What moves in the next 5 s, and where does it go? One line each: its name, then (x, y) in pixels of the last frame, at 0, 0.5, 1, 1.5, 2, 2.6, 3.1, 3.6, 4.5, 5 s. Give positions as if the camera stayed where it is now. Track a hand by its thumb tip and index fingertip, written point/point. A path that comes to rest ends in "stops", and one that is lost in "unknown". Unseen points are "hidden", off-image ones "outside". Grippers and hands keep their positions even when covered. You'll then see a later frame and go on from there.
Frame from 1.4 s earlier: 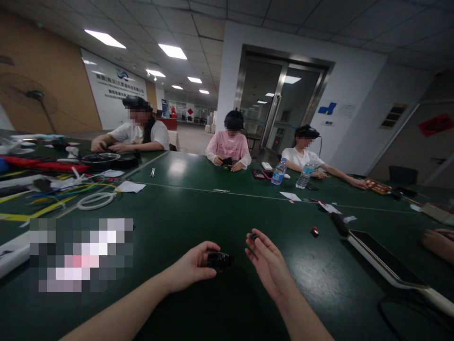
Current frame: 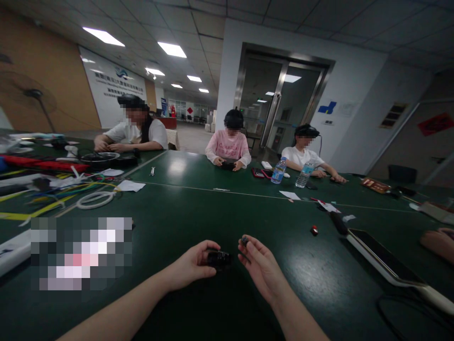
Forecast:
small dark earbud: (245, 240) (224, 256) hidden hidden hidden hidden hidden hidden hidden hidden
right hand: (247, 243)/(244, 237) (226, 263)/(223, 253) (223, 274)/(219, 262) (224, 273)/(222, 248) (226, 269)/(224, 249) (228, 266)/(225, 248) (224, 272)/(222, 256) (225, 271)/(221, 257) stops

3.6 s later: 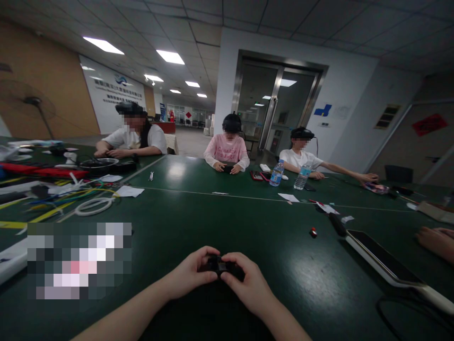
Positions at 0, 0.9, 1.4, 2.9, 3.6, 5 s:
right hand: (224, 275)/(221, 261) (227, 272)/(223, 260) (226, 273)/(223, 260) (222, 278)/(219, 267) (222, 279)/(219, 268) (244, 247)/(244, 240)

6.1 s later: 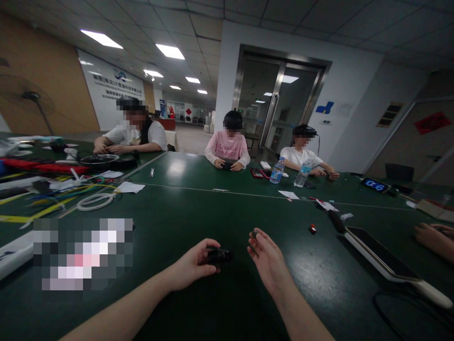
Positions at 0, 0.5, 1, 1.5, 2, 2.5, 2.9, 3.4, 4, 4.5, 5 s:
small dark earbud: (253, 234) (235, 246) hidden hidden hidden hidden hidden hidden hidden hidden hidden
right hand: (257, 234)/(256, 230) (237, 249)/(235, 240) (224, 269)/(220, 259) (224, 270)/(220, 251) (228, 265)/(225, 247) (227, 264)/(225, 247) (228, 263)/(225, 248) (228, 263)/(223, 252) stops

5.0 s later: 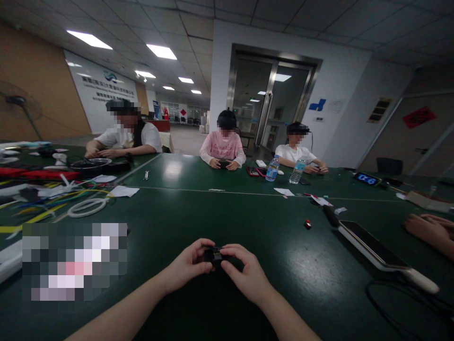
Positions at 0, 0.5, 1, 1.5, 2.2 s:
right hand: (224, 264)/(219, 254) (223, 264)/(219, 254) (221, 269)/(218, 254) stops

